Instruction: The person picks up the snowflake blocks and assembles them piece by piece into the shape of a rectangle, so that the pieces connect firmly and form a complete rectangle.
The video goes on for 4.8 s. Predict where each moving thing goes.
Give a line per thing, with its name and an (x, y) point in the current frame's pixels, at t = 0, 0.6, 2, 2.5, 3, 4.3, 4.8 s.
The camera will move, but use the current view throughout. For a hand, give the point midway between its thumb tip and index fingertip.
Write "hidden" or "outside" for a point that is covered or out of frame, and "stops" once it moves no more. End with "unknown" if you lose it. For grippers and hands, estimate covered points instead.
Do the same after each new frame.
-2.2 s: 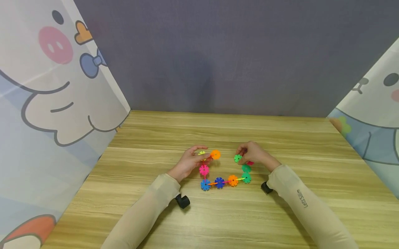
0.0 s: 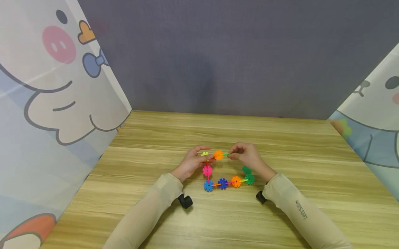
lime green snowflake block: (227, 154) (226, 154) (226, 154) (223, 156) stops
right hand: (230, 157) (229, 157) (229, 157) (236, 155) (244, 164) (251, 172) (249, 165)

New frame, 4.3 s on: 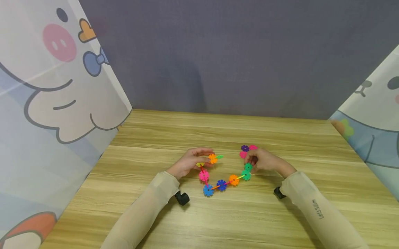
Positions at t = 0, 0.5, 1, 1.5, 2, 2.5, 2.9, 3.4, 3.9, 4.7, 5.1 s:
teal green snowflake block: (248, 167) (246, 163) (241, 158) (235, 157) (232, 156) (231, 155) (231, 156) (230, 155) (227, 158) stops
left hand: (212, 156) (212, 156) (214, 156) (215, 156) (216, 156) (216, 157) (216, 157) (218, 157) (220, 158) stops
right hand: (251, 172) (249, 165) (243, 159) (238, 158) (236, 156) (235, 157) (235, 157) (234, 156) (231, 158) stops

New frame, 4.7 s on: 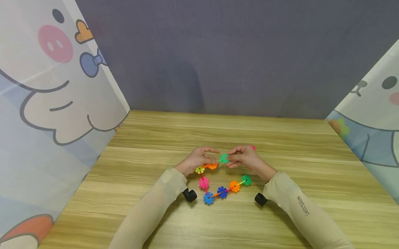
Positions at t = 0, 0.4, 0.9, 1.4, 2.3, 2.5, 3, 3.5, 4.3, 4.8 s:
teal green snowflake block: (224, 159) (224, 157) (223, 155) (220, 153) (216, 153) (216, 153) (216, 153) (217, 153) (218, 155) (219, 156)
magenta snowflake block: (252, 166) (252, 166) (252, 166) (252, 166) (252, 166) (252, 166) (253, 165) (252, 164) (239, 155) (232, 155)
left hand: (219, 158) (220, 157) (218, 154) (214, 154) (212, 154) (212, 154) (212, 155) (213, 155) stops
right hand: (228, 159) (228, 158) (230, 155) (242, 154) (256, 165) (256, 167) (256, 168) (256, 166) (243, 157) (236, 156)

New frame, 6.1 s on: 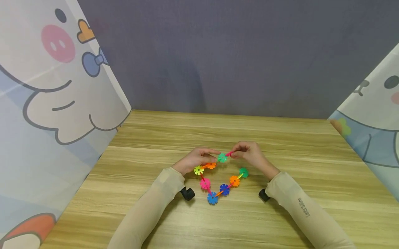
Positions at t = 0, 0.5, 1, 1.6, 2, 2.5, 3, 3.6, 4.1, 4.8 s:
lime green snowflake block: hidden hidden hidden (215, 165) (212, 166) (211, 167) (211, 165) (211, 163) (212, 162) (211, 158)
teal green snowflake block: (223, 158) (223, 158) (224, 158) (221, 163) (218, 164) (216, 164) (214, 161) (214, 159) (214, 158) (214, 154)
magenta snowflake block: (229, 154) (230, 154) (231, 154) (225, 157) (224, 157) (221, 157) (218, 152) (216, 150) (217, 149) (217, 145)
bright pink snowflake block: (243, 155) (243, 155) (243, 155) (243, 155) (243, 155) (243, 155) (243, 155) (243, 155) (243, 155) (243, 147)
left hand: (218, 158) (218, 158) (219, 158) (221, 158) (222, 157) (220, 157) (217, 153) (216, 151) (216, 149) (215, 144)
right hand: (233, 155) (233, 155) (233, 155) (228, 158) (226, 157) (239, 150) (244, 153) (244, 156) (244, 157) (246, 146)

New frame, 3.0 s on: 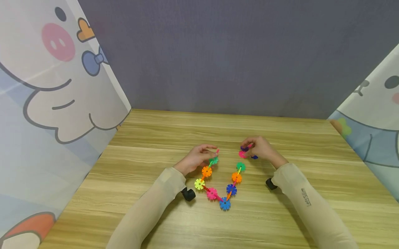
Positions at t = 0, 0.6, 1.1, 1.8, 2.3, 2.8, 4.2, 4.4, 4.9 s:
multicolored snowflake block frame: (219, 187) (222, 184) (222, 183) (221, 179) (220, 176) (221, 176) (223, 177) (224, 177) (221, 180)
lime green snowflake block: (211, 165) (211, 163) (212, 161) (211, 158) (211, 155) (213, 155) (215, 156) (215, 157) (213, 160)
teal green snowflake block: (214, 160) (213, 159) (214, 157) (214, 153) (215, 150) (217, 150) (219, 152) (219, 153) (216, 156)
magenta snowflake block: (218, 151) (216, 150) (216, 149) (217, 145) (218, 142) (220, 142) (223, 143) (223, 144) (219, 145)
bright pink snowflake block: (243, 154) (243, 154) (243, 154) (242, 146) (234, 140) (229, 137) (227, 138) (226, 139) (224, 142)
left hand: (217, 153) (216, 150) (216, 148) (215, 144) (217, 141) stops
right hand: (244, 152) (243, 156) (243, 156) (246, 146) (237, 139) (231, 135) (226, 135) (226, 136) (224, 139)

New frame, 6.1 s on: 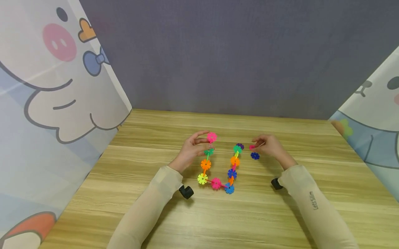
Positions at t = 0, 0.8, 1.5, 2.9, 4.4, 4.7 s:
multicolored snowflake block frame: (219, 174) (220, 173) (220, 173) (225, 177) stops
lime green snowflake block: (208, 157) (209, 157) (209, 156) (213, 161) stops
dark blue snowflake block: (255, 156) (255, 156) (255, 156) (233, 144) (225, 143) (224, 143)
left hand: (209, 139) (211, 138) (210, 139) (215, 142) stops
right hand: (255, 148) (255, 154) (256, 157) (236, 146) (227, 147) (227, 147)

